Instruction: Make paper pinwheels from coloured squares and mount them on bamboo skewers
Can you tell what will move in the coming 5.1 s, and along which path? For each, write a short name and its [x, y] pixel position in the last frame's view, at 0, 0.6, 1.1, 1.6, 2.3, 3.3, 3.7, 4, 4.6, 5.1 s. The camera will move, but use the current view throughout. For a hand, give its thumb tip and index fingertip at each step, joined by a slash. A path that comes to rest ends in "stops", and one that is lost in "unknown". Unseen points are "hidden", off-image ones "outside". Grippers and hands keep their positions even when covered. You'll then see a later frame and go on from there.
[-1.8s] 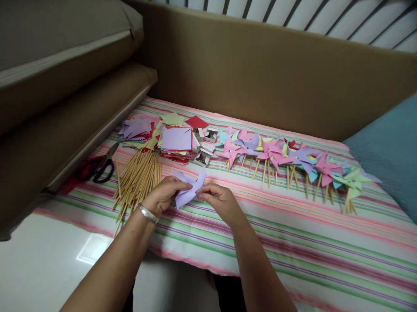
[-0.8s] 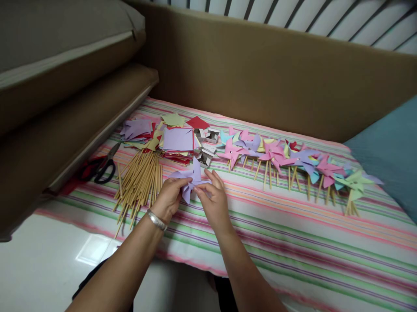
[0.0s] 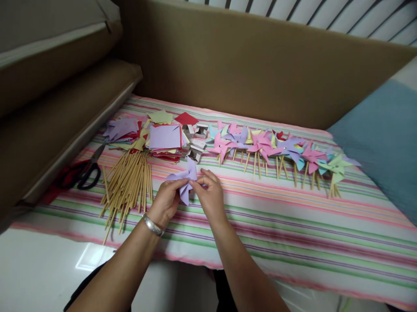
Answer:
lilac paper pinwheel: [188, 179] [184, 179] [181, 176] [179, 176] [179, 179] [168, 176] [163, 185] [159, 184] [160, 181] [153, 175]
left hand: [191, 179]/[189, 177] [187, 177]/[184, 173] [183, 174]/[181, 172] [182, 175]/[180, 171] [183, 177]/[181, 175] [171, 174]/[170, 173] [167, 181]/[167, 185] [163, 181]/[162, 184] [164, 177]/[164, 177] [155, 173]/[156, 167]
right hand: [192, 181]/[193, 186] [195, 178]/[195, 178] [188, 179]/[188, 177] [187, 179]/[193, 172] [183, 187]/[182, 185] [202, 166]/[198, 165] [190, 153]/[193, 153] [188, 154]/[192, 152] [191, 152]/[193, 152] [195, 188]/[191, 191]

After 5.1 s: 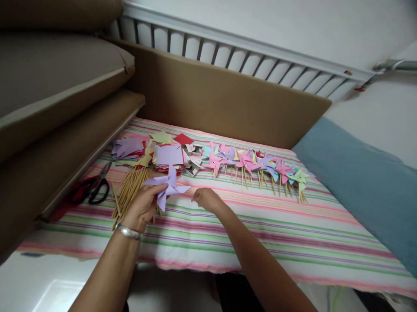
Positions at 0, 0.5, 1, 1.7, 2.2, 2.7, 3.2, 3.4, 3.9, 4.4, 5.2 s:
lilac paper pinwheel: [167, 186] [173, 186] [177, 186] [193, 186] [193, 187] [194, 188] [197, 188] stops
small metal pin: [192, 200] [191, 199] [197, 199] [195, 190] [194, 189] [195, 190] [197, 191] stops
left hand: [170, 184]/[168, 180] [175, 184]/[173, 180] [180, 184]/[177, 182] [195, 186]/[194, 183] [194, 187]/[193, 184] [196, 187]/[195, 185] [198, 189]/[198, 186] [199, 190]/[198, 189] stops
right hand: [197, 199]/[194, 202] [193, 199]/[192, 200] [200, 199]/[196, 200] [197, 190]/[195, 191] [197, 189]/[195, 190] [197, 190]/[195, 191] [198, 190]/[199, 191] [199, 190]/[200, 191] [199, 189]/[201, 190] [200, 190]/[202, 190] [200, 190]/[202, 193]

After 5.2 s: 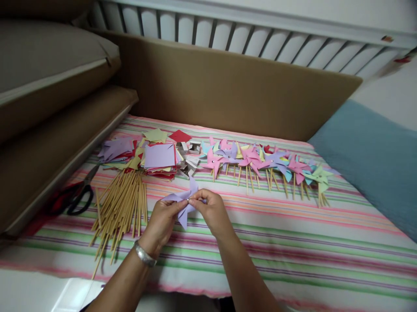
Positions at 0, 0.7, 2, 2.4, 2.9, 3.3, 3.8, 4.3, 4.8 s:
lilac paper pinwheel: [187, 199] [184, 198] [113, 178] [179, 215] [184, 206] [179, 205] stops
bamboo skewer: hidden hidden [163, 198] [186, 193] [189, 194] [183, 195] stops
left hand: [189, 200]/[189, 198] [187, 199]/[187, 194] [113, 181]/[111, 172] [176, 212]/[175, 208] [188, 203]/[191, 203] [180, 201]/[184, 200] stops
right hand: [189, 199]/[192, 202] [187, 198]/[188, 196] [163, 199]/[158, 198] [189, 195]/[185, 193] [192, 197]/[192, 195] [187, 198]/[187, 197] stops

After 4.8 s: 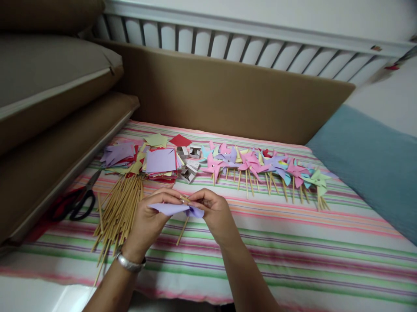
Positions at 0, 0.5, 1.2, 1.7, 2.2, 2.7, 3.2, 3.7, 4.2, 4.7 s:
lilac paper pinwheel: [180, 210] [183, 209] [183, 209] [184, 209] [184, 209] [183, 209] [184, 209] [184, 209] [183, 203] [172, 190]
left hand: [180, 205]/[184, 206] [184, 205]/[187, 206] [184, 204]/[187, 205] [185, 204]/[187, 206] [185, 204]/[187, 206] [184, 205]/[185, 206] [183, 204]/[185, 205] [183, 204]/[184, 207] [177, 199]/[175, 198] [170, 189]/[163, 187]
right hand: [187, 202]/[189, 201] [189, 202]/[190, 200] [190, 200]/[190, 200] [190, 200]/[191, 200] [189, 200]/[191, 200] [189, 200]/[189, 202] [190, 204]/[188, 204] [190, 203]/[187, 204] [191, 203]/[186, 198] [193, 207]/[192, 210]

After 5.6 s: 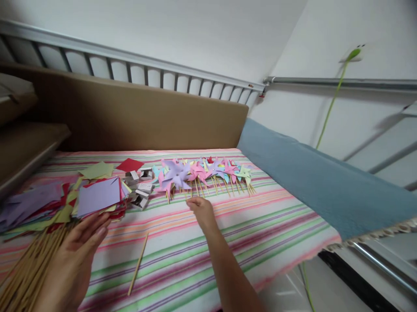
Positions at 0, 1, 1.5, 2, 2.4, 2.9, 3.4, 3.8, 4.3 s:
lilac paper pinwheel: [177, 173] [200, 175] stops
bamboo skewer: [184, 193] [204, 193] stops
lilac slit paper square: [99, 196] [99, 196] [99, 196] [97, 198] [95, 200] [95, 198] [94, 189] [110, 237] [123, 227]
left hand: [109, 225]/[103, 213] [95, 230]/[91, 221] [28, 244]/[23, 239] [7, 250]/[5, 245] outside [6, 252]/[7, 245] [44, 241]/[60, 230] [95, 232]/[107, 222] [113, 228]/[118, 219]
right hand: [188, 202]/[186, 203] [210, 197]/[208, 195] [120, 201]/[117, 199] [96, 214]/[101, 198] [95, 214]/[99, 202] [95, 210]/[98, 200] [109, 192]/[106, 192] [132, 240]/[119, 247] [141, 235]/[132, 235]

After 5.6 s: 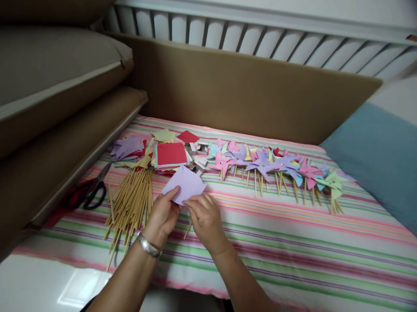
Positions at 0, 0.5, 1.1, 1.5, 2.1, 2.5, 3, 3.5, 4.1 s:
lilac slit paper square: [184, 185] [188, 189] [193, 191] [192, 194] [202, 202] [199, 201] [183, 191] [182, 192] [187, 195]
left hand: [182, 187]/[181, 183] [189, 190]/[187, 188] [196, 194]/[195, 193] [197, 198]/[193, 193] [204, 203]/[201, 195] [202, 200]/[200, 196] [185, 190]/[181, 188] [185, 191]/[182, 187] [189, 195]/[187, 192]
right hand: [190, 204]/[183, 203] [193, 200]/[191, 201] [198, 197]/[199, 200] [199, 197]/[201, 197] [205, 199]/[209, 183] [202, 198]/[207, 184] [208, 199]/[203, 187] [201, 205]/[196, 205] [201, 205]/[198, 205]

